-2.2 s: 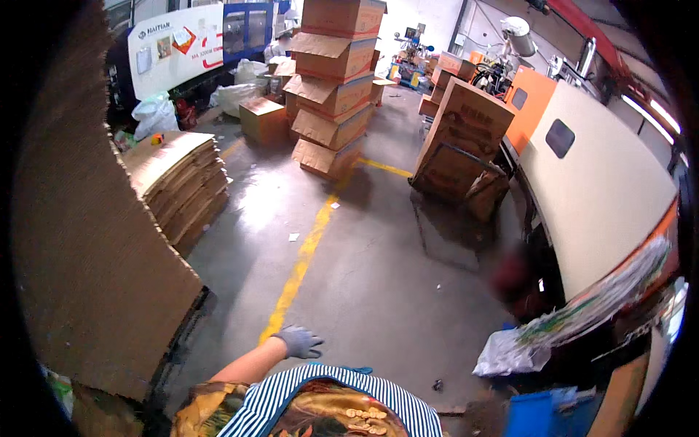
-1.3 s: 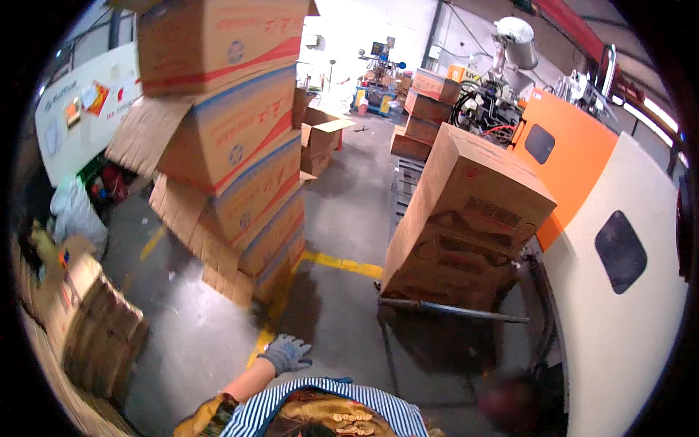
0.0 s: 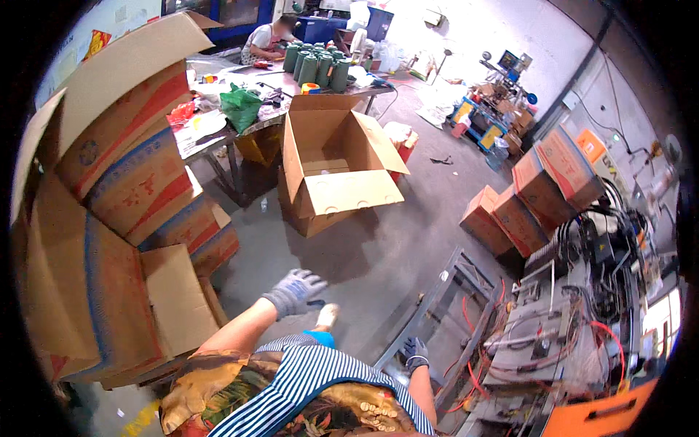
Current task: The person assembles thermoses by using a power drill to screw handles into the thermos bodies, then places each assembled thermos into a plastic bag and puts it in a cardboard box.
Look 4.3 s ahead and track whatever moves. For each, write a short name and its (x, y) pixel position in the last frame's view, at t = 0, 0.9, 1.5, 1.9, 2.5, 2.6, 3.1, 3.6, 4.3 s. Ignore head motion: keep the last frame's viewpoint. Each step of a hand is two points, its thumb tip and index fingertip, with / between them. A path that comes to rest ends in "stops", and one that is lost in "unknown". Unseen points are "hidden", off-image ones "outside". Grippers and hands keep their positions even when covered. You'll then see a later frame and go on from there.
open cardboard box: (336, 155) (344, 167) (351, 169) (339, 156) (337, 138) (333, 141) (330, 141) (344, 136) (347, 122)
left hand: (321, 307)/(324, 282) (382, 176)/(369, 182) (393, 176)/(385, 183) (387, 161)/(378, 170) (356, 133)/(346, 139) (356, 137)/(348, 143) (356, 138)/(352, 144) (354, 129)/(340, 132) (329, 101)/(320, 96)
right hand: (409, 338)/(406, 340) (493, 215)/(492, 219) (454, 193)/(453, 198) (420, 155)/(423, 161) (393, 127)/(392, 130) (390, 134)/(391, 137) (378, 140)/(379, 142) (375, 133)/(375, 134) (389, 132)/(389, 133)

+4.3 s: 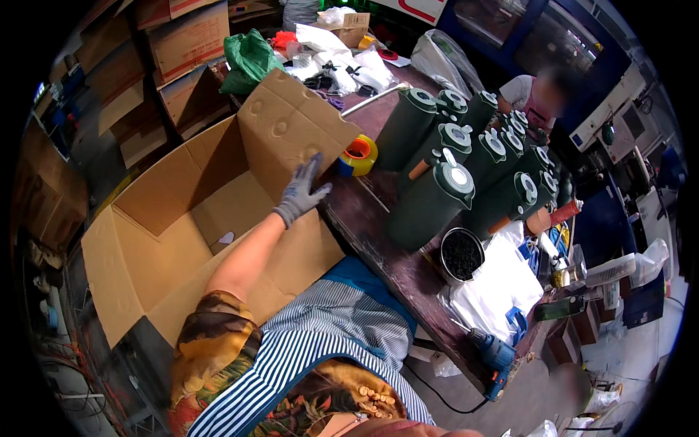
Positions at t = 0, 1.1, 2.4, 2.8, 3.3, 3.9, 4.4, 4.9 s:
blue power drill: (494, 353) (494, 353) (471, 352) (468, 352) (469, 352) (459, 338) stops
green thermos with wooden handle: (430, 204) (430, 204) (381, 300) (385, 316) stops
left hand: (328, 188)/(318, 155) (327, 186)/(314, 161) (358, 248)/(363, 239) (389, 255)/(396, 230) (458, 254)/(459, 244) (423, 254)/(415, 252) (424, 258)/(428, 251) (421, 255)/(418, 253)
right hand: (395, 382)/(401, 384) (505, 382)/(514, 383) (456, 386)/(473, 380) (452, 386)/(472, 379) (449, 385)/(471, 379) (440, 376)/(459, 370) stops

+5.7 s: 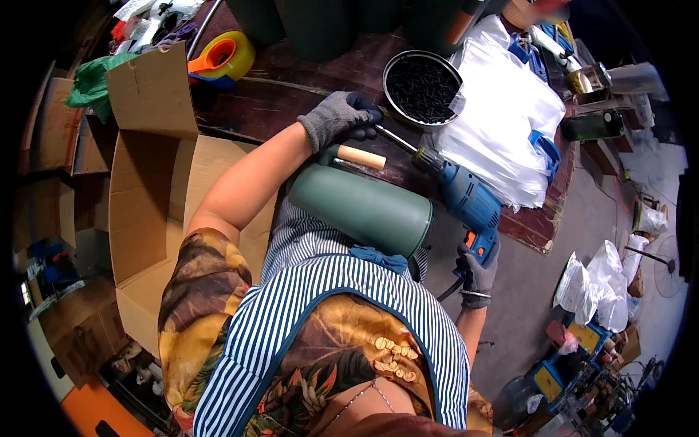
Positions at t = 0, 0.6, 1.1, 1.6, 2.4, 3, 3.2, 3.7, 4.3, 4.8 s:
blue power drill: (470, 199) (469, 200) (469, 203) (471, 202) (470, 200) (490, 217) (490, 216) (486, 210) (470, 194) (470, 196)
small black screw: (374, 126) (385, 115) (379, 110) (383, 107) (381, 116) (382, 178) (382, 180) (381, 175) hidden hidden
left hand: (377, 115)/(376, 115) (387, 106)/(384, 106) (380, 98)/(379, 98) (381, 97)/(379, 95) (379, 105)/(376, 101) (355, 171)/(364, 150) (352, 172)/(365, 147) (352, 173)/(366, 148) (340, 136)/(351, 139) (349, 136)/(357, 128)
right hand: (465, 248)/(488, 229) (467, 245)/(490, 227) (458, 236)/(483, 220) (457, 234)/(484, 220) (470, 235)/(481, 221) (513, 253)/(504, 243) (514, 252)/(505, 245) (513, 246)/(503, 240) (507, 212)/(480, 220) (491, 222)/(475, 213)

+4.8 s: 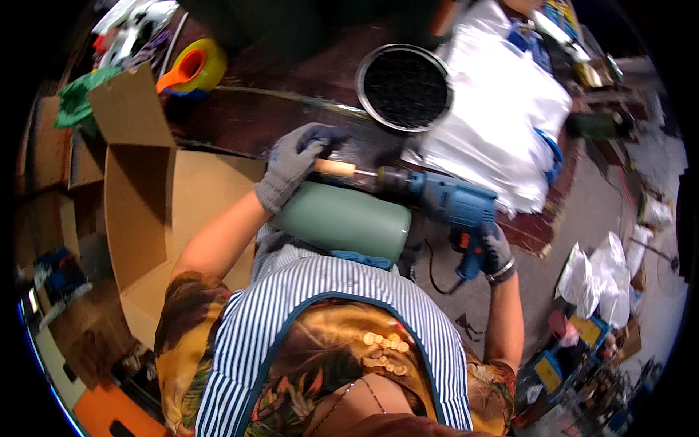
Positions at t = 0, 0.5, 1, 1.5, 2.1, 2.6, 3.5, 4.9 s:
blue power drill: (457, 203) (527, 224) (527, 245) stops
green thermos with wooden handle: (341, 222) (322, 221) (362, 182) (365, 220) (365, 220) (365, 220) (339, 247) hidden
green thermos with wooden handle: (282, 26) (282, 26) (282, 26) (282, 26) (282, 26) (282, 26) (282, 26) (245, 24)
clear plastic bag: hidden hidden (495, 101) (498, 108) (481, 68) (449, 103) (361, 231) hidden
left hand: (323, 144)/(333, 133) (356, 208)/(346, 186) (408, 250)/(418, 247) (422, 217)/(463, 173) (467, 65)/(462, 65) (390, 64)/(408, 54) (381, 221)/(403, 202) (265, 1)/outside
right hand: (482, 227)/(466, 215) (541, 226)/(553, 213) (498, 97)/(502, 93) (526, 105)/(519, 107) (500, 88)/(497, 82) (489, 178)/(474, 168) (407, 280)/(409, 265) (498, 231)/(517, 217)

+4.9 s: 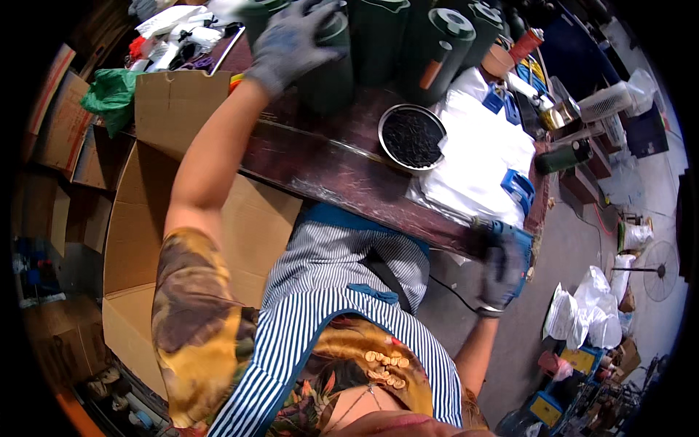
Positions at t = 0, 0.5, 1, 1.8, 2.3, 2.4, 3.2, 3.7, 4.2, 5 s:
blue power drill: (513, 243) (497, 247) (484, 247) (477, 246) (468, 240) (467, 239) (466, 238) (468, 238) (476, 250) (458, 236)
green thermos with wooden handle: (324, 63) (359, 243) (356, 248) (356, 248) (356, 248) (356, 248) (356, 248) (356, 248) (357, 257) (358, 247)
small black screw: hidden hidden hidden hidden (382, 174) (382, 174) (387, 172) (384, 179) (381, 218) hidden
left hand: (340, 52)/(336, 1) (319, 246)/(307, 196) (418, 163)/(431, 146) (369, 144)/(371, 132) (378, 169)/(381, 167) (378, 168)/(380, 167) (381, 165)/(384, 162) (376, 165)/(376, 154) (356, 215)/(365, 196) (352, 177)/(361, 175)
right hand: (488, 259)/(504, 245) (491, 285)/(513, 276) (465, 289)/(487, 280) (458, 291)/(482, 280) (452, 288)/(481, 276) (452, 288)/(479, 277) (477, 279)/(469, 271) (491, 269)/(468, 269) (505, 273)/(485, 280) (495, 259)/(468, 266)

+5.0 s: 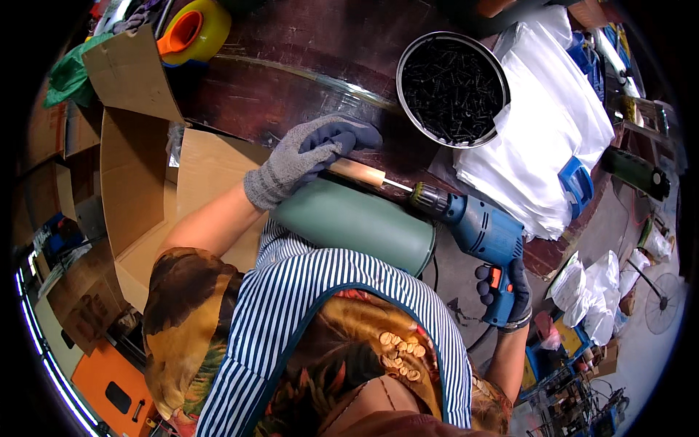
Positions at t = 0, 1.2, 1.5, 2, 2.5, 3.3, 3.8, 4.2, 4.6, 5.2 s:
blue power drill: (484, 229) (538, 263) (527, 298) stops
green thermos with wooden handle: (355, 225) (336, 192) (372, 196) (356, 197) (356, 197) (356, 197) (356, 197) (356, 197) (356, 197) (338, 225)
clear plastic bag: hidden (549, 142) (549, 142) (543, 123) (368, 83) (348, 199) (373, 233) (416, 180) (369, 187) (335, 242)
left hand: (343, 143)/(361, 132) (389, 222)/(390, 211) (430, 268)/(456, 268) (542, 151)/(532, 117) (278, 99)/(285, 77) (318, 210)/(323, 179) (344, 247)/(360, 238) (341, 208)/(354, 191) (287, 227)/(305, 217) (342, 207)/(364, 187)
right hand: (520, 261)/(489, 254) (562, 246)/(578, 236) (510, 132)/(530, 128) (565, 137)/(558, 124) (421, 262)/(415, 222) (429, 344)/(424, 341) (410, 346)/(409, 343) (468, 278)/(475, 265) (392, 277)/(397, 269) (409, 277)/(411, 268)

